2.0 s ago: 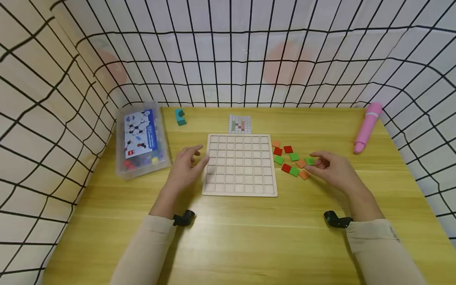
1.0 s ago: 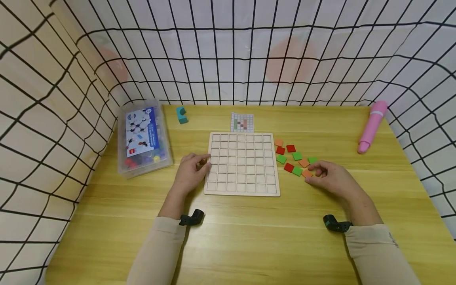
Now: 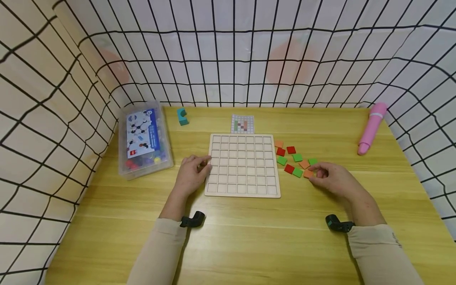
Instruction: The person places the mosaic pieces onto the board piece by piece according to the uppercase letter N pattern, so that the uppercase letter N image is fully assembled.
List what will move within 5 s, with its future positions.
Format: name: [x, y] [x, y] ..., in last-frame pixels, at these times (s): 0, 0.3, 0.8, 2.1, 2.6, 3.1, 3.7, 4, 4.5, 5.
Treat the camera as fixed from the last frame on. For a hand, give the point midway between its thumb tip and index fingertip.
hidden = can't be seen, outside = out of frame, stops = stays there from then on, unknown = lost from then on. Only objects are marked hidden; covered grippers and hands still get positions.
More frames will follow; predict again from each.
orange square tile: [309, 174] [302, 168] [273, 157] [250, 154] stops
right hand: [311, 175] [304, 169] [276, 158] [253, 155] [264, 152] [292, 159] [305, 163] stops

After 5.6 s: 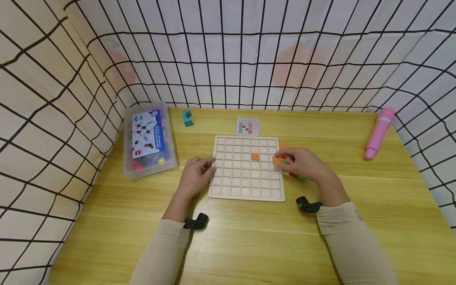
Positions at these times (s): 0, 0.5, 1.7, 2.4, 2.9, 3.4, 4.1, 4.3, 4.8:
orange square tile: [277, 161] [259, 163] [255, 165] stops
orange square tile: [284, 146] [284, 146] [284, 146] [284, 146] [285, 147] [284, 147] [284, 147] [284, 147] [271, 157]
right hand: [279, 162] [261, 164] [258, 165] [281, 149] [285, 146] [285, 146] [286, 147] [285, 147] [272, 158]

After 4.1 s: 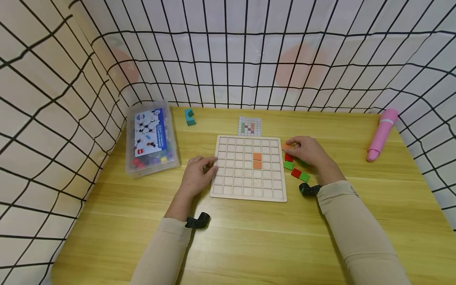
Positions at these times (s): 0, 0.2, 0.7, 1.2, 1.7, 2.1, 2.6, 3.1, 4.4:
orange square tile: [286, 147] [286, 147] [274, 157] [259, 170] [257, 173] stops
right hand: [288, 147] [287, 147] [274, 158] [261, 171] [259, 174] [261, 173] [286, 159] [298, 155] [298, 154]

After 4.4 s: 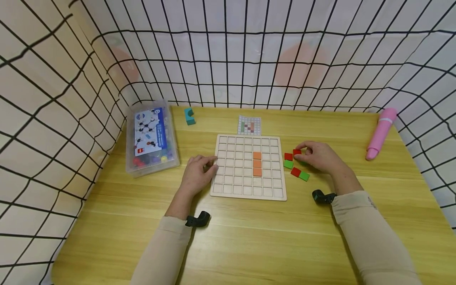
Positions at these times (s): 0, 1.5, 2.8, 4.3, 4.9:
red square tile: [297, 152] [262, 179] [257, 182] stops
right hand: [298, 153] [263, 182] [269, 174] [293, 156] [293, 156]

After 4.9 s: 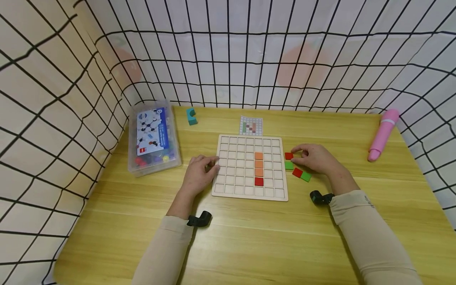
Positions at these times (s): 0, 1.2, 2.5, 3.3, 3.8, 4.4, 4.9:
red square tile: [289, 156] [280, 156] [249, 172] stops
right hand: [294, 157] [285, 159] [254, 173] [264, 170] [289, 167] [299, 173] [301, 173]

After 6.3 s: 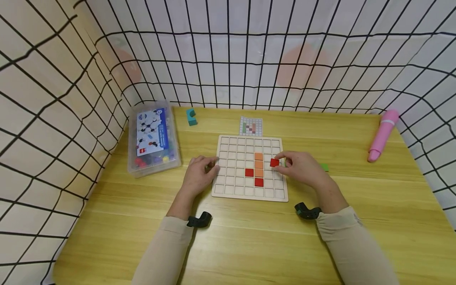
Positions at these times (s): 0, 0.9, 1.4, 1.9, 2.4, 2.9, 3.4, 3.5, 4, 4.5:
red square tile: [274, 162] [247, 165] [243, 164] stops
right hand: [277, 166] [250, 166] [247, 165] [243, 164] [247, 163] [269, 163] [289, 164] [291, 164] stops

